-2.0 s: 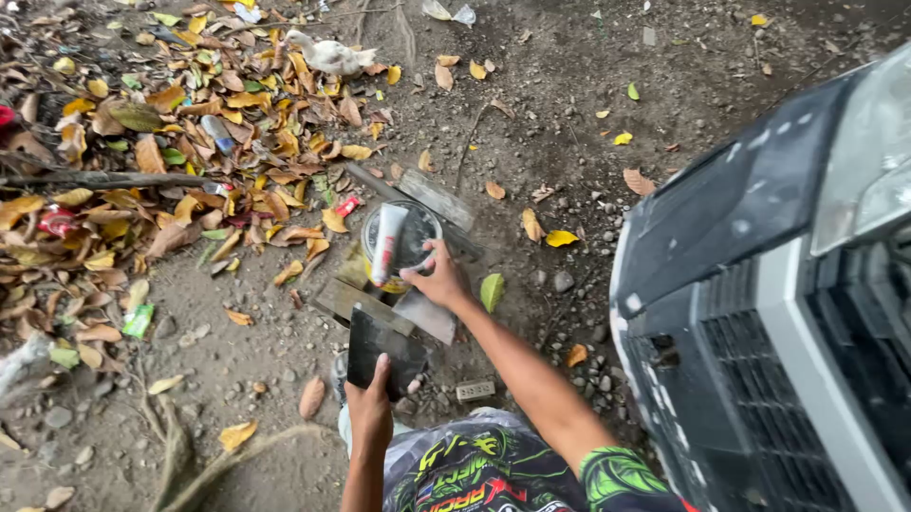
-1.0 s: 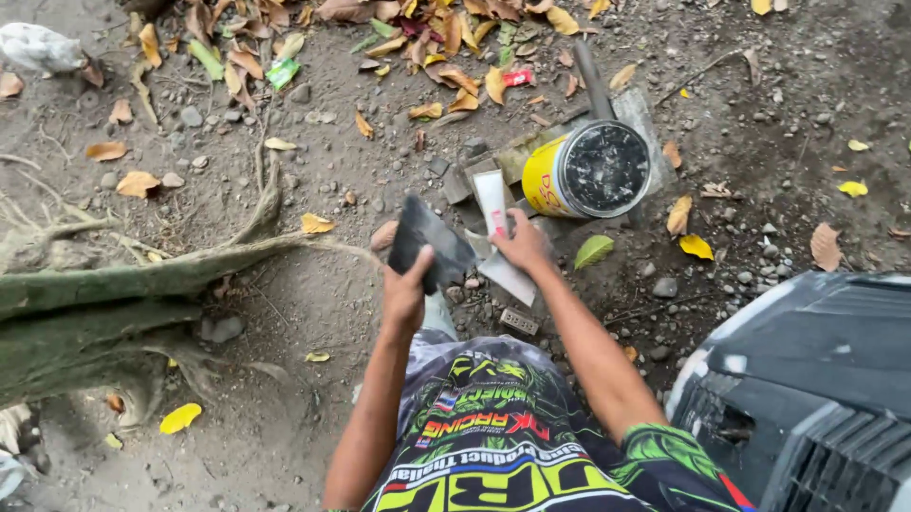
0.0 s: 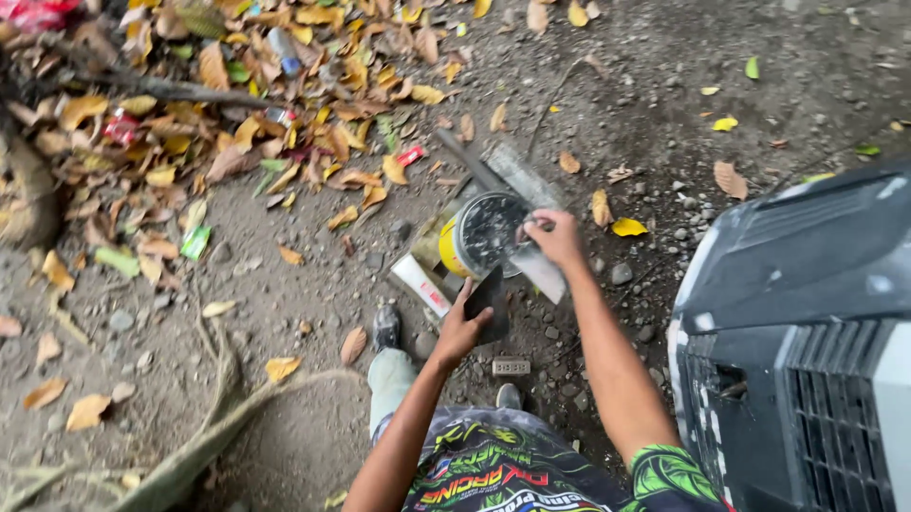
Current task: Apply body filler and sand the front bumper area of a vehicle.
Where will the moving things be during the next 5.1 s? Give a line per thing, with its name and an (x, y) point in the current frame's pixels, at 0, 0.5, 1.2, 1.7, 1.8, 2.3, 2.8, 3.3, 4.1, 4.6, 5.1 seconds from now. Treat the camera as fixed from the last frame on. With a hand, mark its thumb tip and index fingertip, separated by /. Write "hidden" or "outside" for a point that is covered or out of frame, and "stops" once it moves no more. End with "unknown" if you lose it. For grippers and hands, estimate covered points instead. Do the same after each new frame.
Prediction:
dark metal putty spreader: (487, 304) (485, 250) (489, 229) (497, 272) (495, 275) (463, 326) (445, 336) (446, 291) (462, 383) (452, 358) (478, 269)
shiny metal spreader with black grip: (539, 272) (536, 266) (548, 257) (575, 266) (593, 274) (562, 224) (549, 294) (536, 363) (519, 272) (490, 301) (558, 273)
round metal can lid: (497, 233) (497, 233) (515, 208) (526, 246) (537, 253) (560, 187) (568, 254) stops
left hand: (491, 311)/(470, 279) (486, 255)/(451, 230) (491, 233)/(462, 204) (501, 277)/(482, 248) (498, 284)/(470, 249) (462, 331)/(463, 322) (444, 342)/(444, 330) (433, 297)/(434, 282) (461, 399)/(455, 399) (449, 363)/(446, 350) (481, 274)/(474, 269)
right hand: (528, 228)/(534, 218) (521, 211)/(533, 196) (536, 210)/(541, 207) (543, 223)/(551, 217) (556, 230)/(560, 225) (551, 183)/(557, 185) (529, 250)/(530, 243) (521, 333)/(537, 331) (520, 277)/(521, 269) (497, 308)/(494, 289) (565, 286)/(564, 270)

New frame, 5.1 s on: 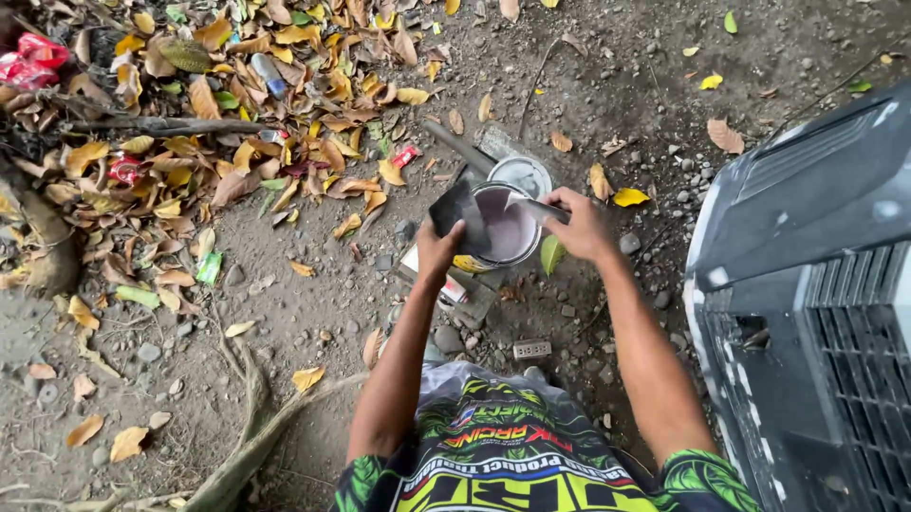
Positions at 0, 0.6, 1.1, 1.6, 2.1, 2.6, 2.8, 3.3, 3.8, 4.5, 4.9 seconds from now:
dark metal putty spreader: (461, 218) (487, 189) (442, 194) (438, 198) (456, 189) (460, 191) (462, 198) (456, 192) (491, 217) (434, 229) (425, 217)
shiny metal spreader with black grip: (537, 209) (533, 211) (538, 192) (538, 192) (538, 193) (511, 201) (511, 203) (502, 237) (522, 196) (459, 196) (445, 181)
round metal can lid: (520, 181) (520, 181) (520, 181) (520, 181) (520, 181) (520, 181) (520, 181) (520, 181) (520, 181) (542, 164) (521, 196)
left hand: (464, 221)/(458, 219) (479, 187)/(486, 182) (426, 194)/(434, 187) (427, 202)/(435, 195) (449, 188)/(456, 186) (444, 191)/(452, 183) (458, 204)/(463, 200) (454, 201)/(451, 203) (478, 217)/(486, 208) (423, 233)/(432, 231) (409, 221)/(414, 215)
right hand: (544, 221)/(542, 205) (542, 222)/(523, 200) (541, 200)/(535, 174) (506, 211)/(503, 208) (534, 199)/(525, 186) (526, 221)/(507, 206) (536, 221)/(504, 205) (516, 257)/(488, 232) (546, 180)/(522, 173) (562, 190)/(567, 178) (519, 251)/(516, 244)

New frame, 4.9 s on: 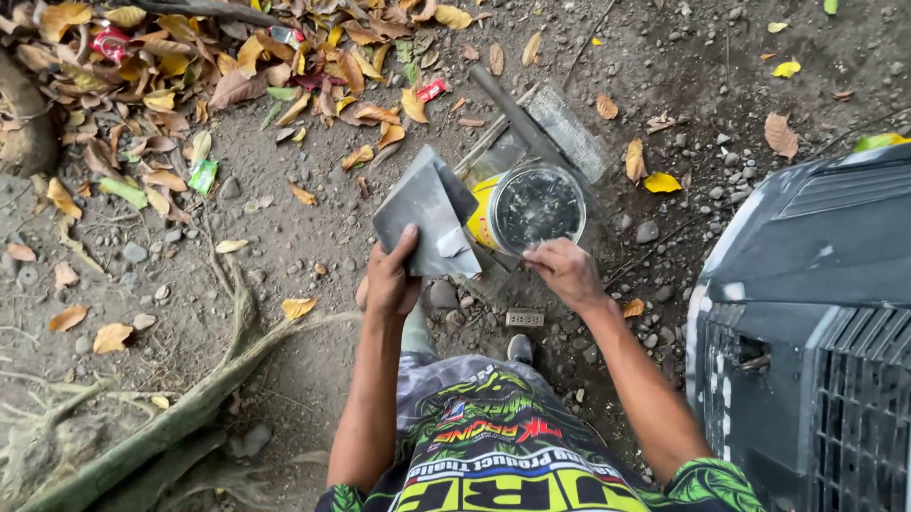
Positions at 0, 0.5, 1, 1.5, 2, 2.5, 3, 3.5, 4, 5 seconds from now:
white hardener tube with red tip: hidden hidden (482, 267) (557, 316) (781, 453) outside outside outside (745, 493) (485, 236)
dark metal putty spreader: (427, 225) (432, 223) (450, 224) (491, 234) (601, 299) (604, 321) (606, 329) (604, 326) (572, 305) (388, 247)
shiny metal spreader with black grip: (453, 186) (459, 185) (483, 197) (524, 193) (619, 236) (616, 258) (616, 263) (611, 263) (570, 243) (370, 202)
round metal can lid: (538, 210) (476, 253) stops
left hand: (409, 230)/(415, 221) (412, 231)/(420, 221) (433, 227)/(438, 221) (477, 235)/(485, 230) (590, 295)/(598, 288) (596, 320)/(598, 323) (601, 328)/(605, 325) (602, 325)/(606, 325) (564, 305)/(569, 302) (375, 253)/(382, 244)
right hand: (528, 264)/(526, 256) (535, 259)/(535, 241) (478, 281)/(485, 254) (533, 308)/(550, 294) (662, 322)/(696, 324) (669, 346)/(683, 354) (665, 340)/(674, 357) (687, 336)/(678, 349) (657, 328)/(662, 323) (468, 261)/(509, 182)

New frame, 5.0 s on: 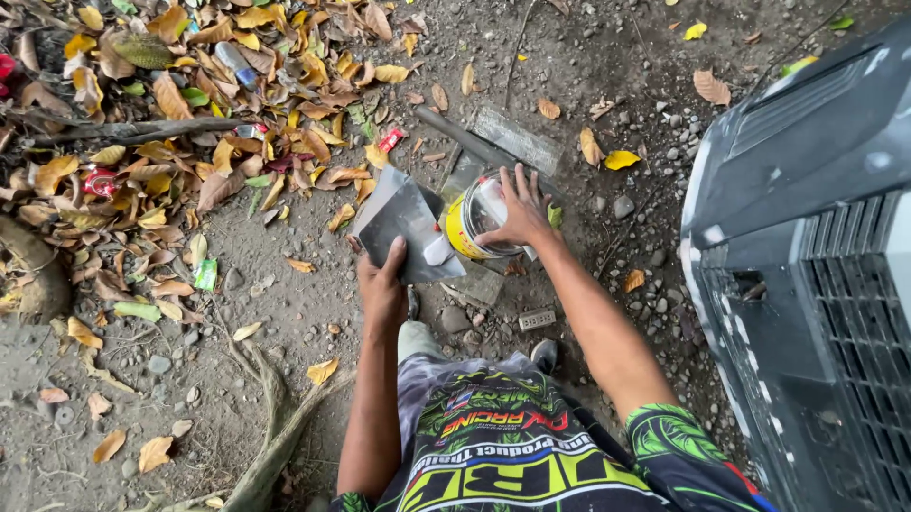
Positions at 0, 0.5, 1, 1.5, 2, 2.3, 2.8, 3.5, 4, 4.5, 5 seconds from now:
white hardener tube with red tip: (495, 206) (488, 205) (403, 164) stops
dark metal putty spreader: (408, 235) (435, 225) (527, 278) (663, 333) (790, 294) (815, 293) (849, 288) (895, 333) (900, 342) (881, 354) outside
shiny metal spreader with black grip: (386, 196) (419, 181) (556, 225) (780, 394) (836, 386) (890, 386) (880, 367) outside outside outside outside
left hand: (399, 241)/(403, 233) (422, 231)/(429, 222) (516, 271)/(524, 265) (650, 320)/(660, 321) (778, 285)/(778, 302) (807, 280)/(811, 287) (838, 281)/(848, 287) (874, 310)/(887, 314) (881, 345)/(877, 354) (868, 341)/(868, 345) (902, 351)/(910, 349)
right hand: (480, 247)/(503, 167) (475, 243)/(505, 173) (604, 239)/(574, 236) (850, 445)/(831, 389) (780, 390)/(820, 374) (784, 380)/(826, 353) (824, 376)/(866, 345) outside (882, 492)/(909, 465) outside (887, 472)/outside

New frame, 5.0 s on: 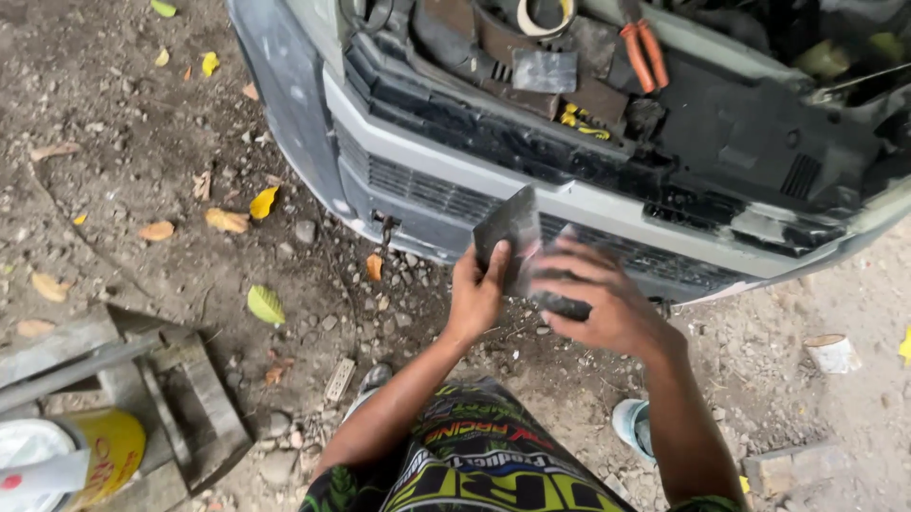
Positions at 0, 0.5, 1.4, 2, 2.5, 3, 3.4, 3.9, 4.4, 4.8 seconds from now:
dark metal putty spreader: (510, 239) (515, 252) (539, 256) (548, 246) (512, 241) (524, 243) (538, 251) (585, 256) (564, 269) (534, 270)
shiny metal spreader with black grip: (557, 277) (576, 280) (597, 293) (574, 292) (570, 291) (578, 286) (593, 297) (616, 308) (633, 313) (600, 321)
left hand: (504, 244)/(510, 235) (500, 246)/(509, 238) (524, 256)/(533, 251) (539, 253)/(544, 236) (500, 243)/(509, 242) (517, 249)/(523, 252) (529, 250)/(534, 239) (582, 271)/(578, 263) (552, 266)/(559, 261) (527, 273)/(527, 267)
right hand: (551, 310)/(544, 283) (566, 311)/(563, 282) (565, 334)/(568, 304) (547, 318)/(546, 292) (550, 331)/(551, 301) (566, 309)/(567, 288) (580, 328)/(581, 301) (595, 333)/(595, 305) (619, 350)/(622, 319) (582, 365)/(575, 337)

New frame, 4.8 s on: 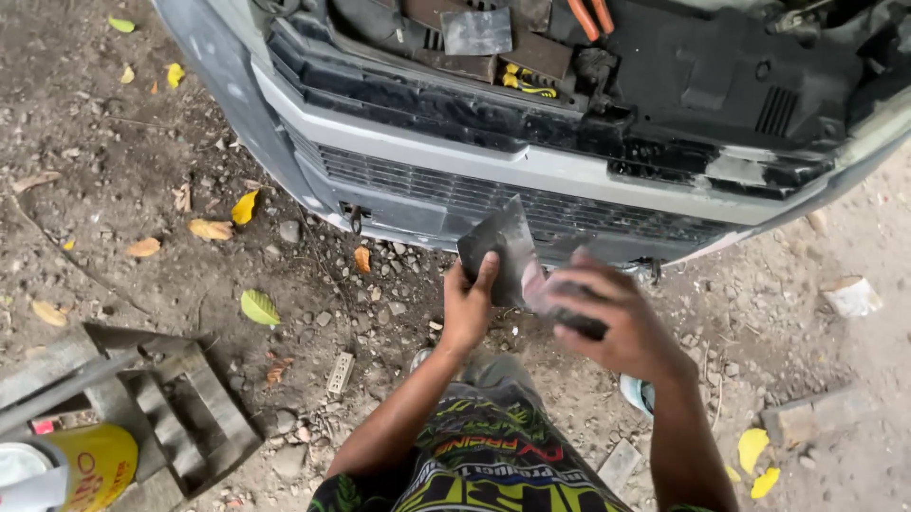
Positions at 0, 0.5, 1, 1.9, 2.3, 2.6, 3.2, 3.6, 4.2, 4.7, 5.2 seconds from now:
dark metal putty spreader: (500, 252) (510, 238) (513, 242) (521, 238) (515, 237) (534, 225) (512, 246) (513, 241) (526, 238) (512, 237) (524, 234)
shiny metal spreader with black grip: (567, 294) (567, 269) (608, 270) (578, 279) (604, 267) (563, 277) (569, 281) (576, 280) (568, 274) (614, 253) (587, 268)
left hand: (491, 255)/(494, 249) (505, 245)/(513, 245) (496, 241)/(505, 236) (517, 242)/(524, 242) (502, 235)/(509, 232) (527, 238)/(529, 220) (496, 235)/(508, 235) (503, 243)/(509, 238) (510, 235)/(519, 228) (492, 229)/(501, 219) (512, 230)/(521, 236)
right hand: (553, 341)/(543, 313) (549, 300)/(545, 271) (584, 309)/(579, 283) (561, 316)/(553, 287) (586, 306)/(581, 277) (547, 300)/(541, 273) (562, 307)/(556, 275) (563, 316)/(547, 286) (564, 301)/(557, 272) (604, 294)/(597, 266) (576, 308)/(563, 278)

